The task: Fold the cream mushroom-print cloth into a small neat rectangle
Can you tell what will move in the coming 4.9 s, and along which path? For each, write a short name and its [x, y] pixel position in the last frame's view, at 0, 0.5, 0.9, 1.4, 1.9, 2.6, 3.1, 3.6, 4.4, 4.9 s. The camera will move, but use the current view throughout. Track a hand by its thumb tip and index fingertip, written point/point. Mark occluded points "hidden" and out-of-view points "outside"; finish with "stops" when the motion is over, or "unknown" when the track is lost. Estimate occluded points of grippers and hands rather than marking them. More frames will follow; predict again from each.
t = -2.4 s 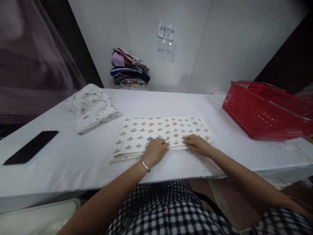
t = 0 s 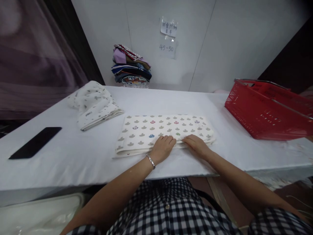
right hand: [186, 143]/[181, 142] [186, 149]/[180, 147] [188, 147]/[181, 143] [189, 143]/[184, 143] [189, 149]/[183, 147] [191, 145]/[185, 142] [190, 142]/[185, 138] [200, 144]/[194, 139] [191, 126]/[190, 120] [193, 123]/[195, 119]

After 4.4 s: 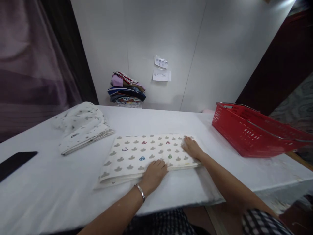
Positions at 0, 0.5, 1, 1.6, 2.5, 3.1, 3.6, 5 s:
cream mushroom-print cloth: [156, 154] [156, 154] [156, 154] [156, 154] [159, 160] [160, 159] [158, 159] [153, 157]
left hand: [166, 171]/[166, 169] [167, 173]/[166, 172] [165, 172]/[165, 171] [141, 174]/[142, 172] [103, 185]/[105, 175] [105, 181]/[108, 178] [105, 182]/[106, 177] [97, 188]/[101, 180]
right hand: [183, 146]/[183, 139] [185, 142]/[187, 138] [165, 155]/[164, 147] [154, 170]/[150, 158] [126, 181]/[123, 174] [120, 178]/[118, 173] [113, 177]/[114, 177] [113, 160]/[114, 151]

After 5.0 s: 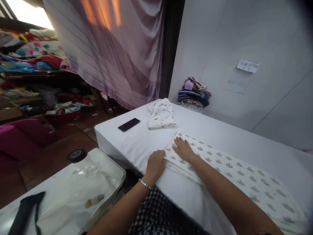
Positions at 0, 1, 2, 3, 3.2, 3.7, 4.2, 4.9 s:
left hand: [162, 159]/[165, 156] [162, 158]/[166, 152] [184, 156]/[180, 146] [190, 144]/[184, 137] [190, 143]/[185, 136] [188, 141]/[183, 134] [183, 137]/[178, 133] [174, 142]/[171, 141]
right hand: [173, 146]/[174, 140] [174, 148]/[176, 139] [252, 186]/[256, 179] [248, 169]/[252, 165] [250, 170]/[254, 165] [250, 170]/[254, 166] [237, 169]/[239, 162] [220, 166]/[223, 158]

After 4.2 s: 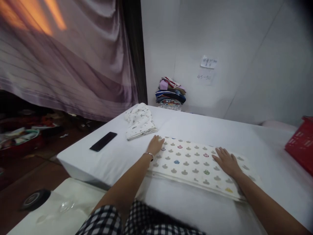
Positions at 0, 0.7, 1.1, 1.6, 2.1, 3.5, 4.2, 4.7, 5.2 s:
left hand: [164, 140]/[159, 137] [156, 148]/[153, 148] [156, 147]/[153, 147] [167, 162]/[164, 150] [167, 162]/[164, 150] unknown
right hand: [215, 157]/[216, 150] [201, 159]/[203, 150] [199, 172]/[199, 160] [217, 181]/[217, 168] [238, 184]/[240, 174] [181, 149]/[182, 141] [214, 158]/[216, 150] [238, 174]/[239, 165] [208, 193]/[202, 179]

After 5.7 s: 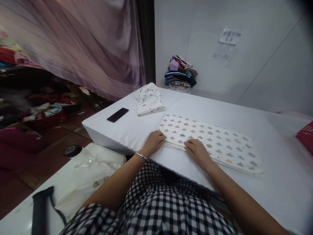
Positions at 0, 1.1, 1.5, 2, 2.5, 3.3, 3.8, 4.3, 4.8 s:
left hand: [165, 141]/[167, 139] [169, 142]/[170, 142] [166, 141]/[168, 141] [168, 144]/[169, 141] [169, 142]/[170, 143] [170, 144]/[170, 143] [163, 133]/[163, 130] [163, 134]/[162, 127] [161, 126]/[156, 124]
right hand: [186, 147]/[183, 145] [186, 145]/[183, 144] [184, 147]/[182, 145] [185, 146]/[182, 146] [182, 149]/[181, 146] [182, 149]/[180, 148] [182, 150]/[182, 141] [179, 140]/[180, 132] [179, 133]/[181, 126]

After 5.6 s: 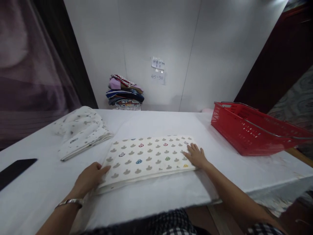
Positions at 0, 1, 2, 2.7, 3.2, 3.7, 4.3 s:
cream mushroom-print cloth: [153, 157] [151, 160] [180, 153] [184, 149] [182, 144] [178, 144] [180, 150]
left hand: [109, 165]/[102, 170] [114, 157]/[114, 153] [172, 153]/[170, 145] [178, 168]/[172, 151] [176, 163]/[173, 147] [160, 165]/[152, 154] [163, 169]/[163, 154]
right hand: [184, 153]/[187, 145] [155, 155]/[156, 145] [190, 148]/[184, 147] [197, 141]/[195, 134] [191, 128]/[190, 119] [178, 124]/[176, 113] [195, 147]/[196, 138]

